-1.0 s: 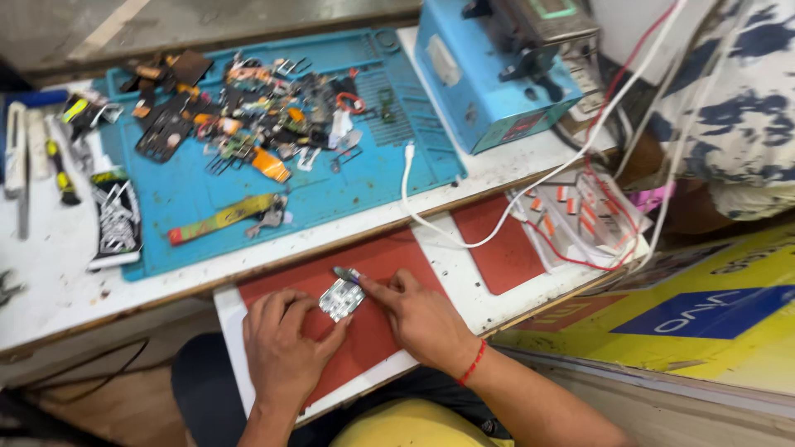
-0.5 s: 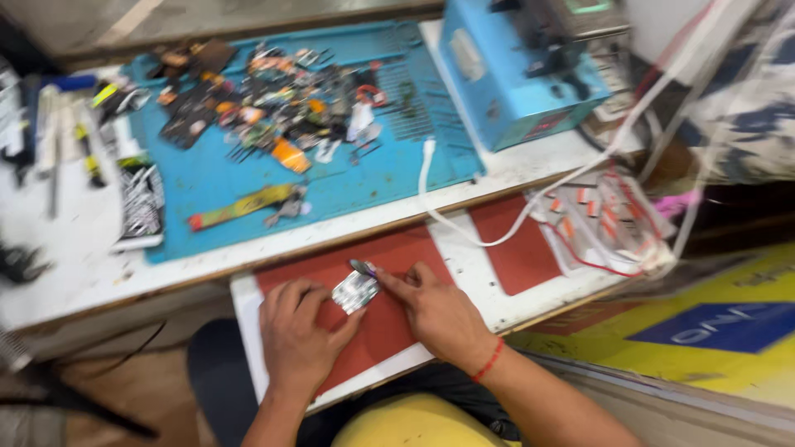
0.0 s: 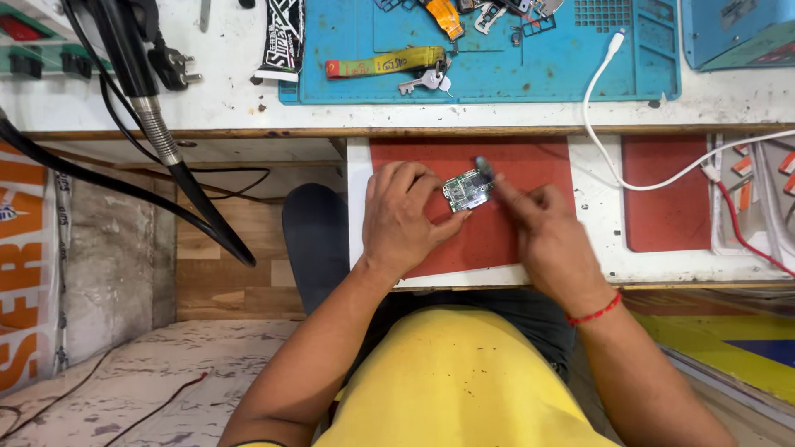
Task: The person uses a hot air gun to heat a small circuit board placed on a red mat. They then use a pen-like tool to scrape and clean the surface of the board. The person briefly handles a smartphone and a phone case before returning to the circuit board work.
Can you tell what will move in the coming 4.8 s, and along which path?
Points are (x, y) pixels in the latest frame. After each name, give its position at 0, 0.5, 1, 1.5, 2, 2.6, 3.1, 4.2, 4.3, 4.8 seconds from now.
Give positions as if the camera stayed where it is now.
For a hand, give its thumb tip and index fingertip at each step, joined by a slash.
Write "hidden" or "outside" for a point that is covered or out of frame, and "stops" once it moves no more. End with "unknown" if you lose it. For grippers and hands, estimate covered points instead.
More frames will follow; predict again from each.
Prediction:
small purple-handled cleaning brush: (488, 174) (489, 184) (473, 201) (478, 198) (470, 195) (492, 177) (493, 174) (486, 190) (496, 184) (498, 185)
left hand: (462, 217)/(442, 189) (467, 217)/(448, 187) (468, 214)/(447, 184) (466, 214)/(449, 182) (471, 221)/(450, 169) (468, 218)/(449, 180) stops
right hand: (521, 226)/(494, 185) (522, 223)/(497, 185) (520, 235)/(489, 195) (516, 241)/(488, 202) (511, 238)/(483, 200) (521, 236)/(492, 198) (519, 226)/(497, 186) (519, 236)/(493, 198) (526, 230)/(503, 191) (520, 225)/(504, 185)

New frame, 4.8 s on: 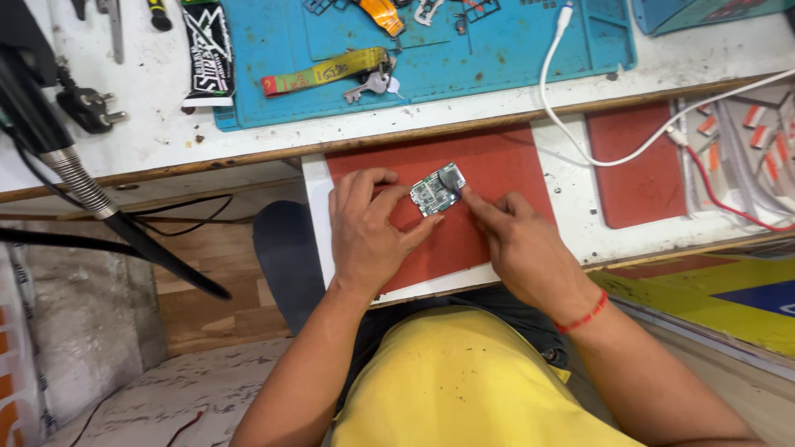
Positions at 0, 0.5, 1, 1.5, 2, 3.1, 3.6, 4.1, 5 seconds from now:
small purple-handled cleaning brush: (456, 185) (448, 176) (432, 198) (433, 194) (443, 175) (451, 188) (441, 171) (432, 190) (436, 203)
left hand: (432, 221)/(407, 193) (431, 219)/(406, 187) (429, 218)/(403, 187) (430, 219)/(404, 186) (431, 219)/(403, 182) (430, 219)/(404, 176) (430, 220)/(405, 187) (430, 220)/(401, 175) (432, 223)/(406, 188)
right hand: (485, 222)/(462, 184) (481, 217)/(459, 180) (484, 223)/(448, 191) (484, 221)/(447, 189) (486, 216)/(450, 186) (491, 220)/(454, 187) (484, 213)/(450, 180) (479, 216)/(443, 184) (486, 217)/(453, 187)

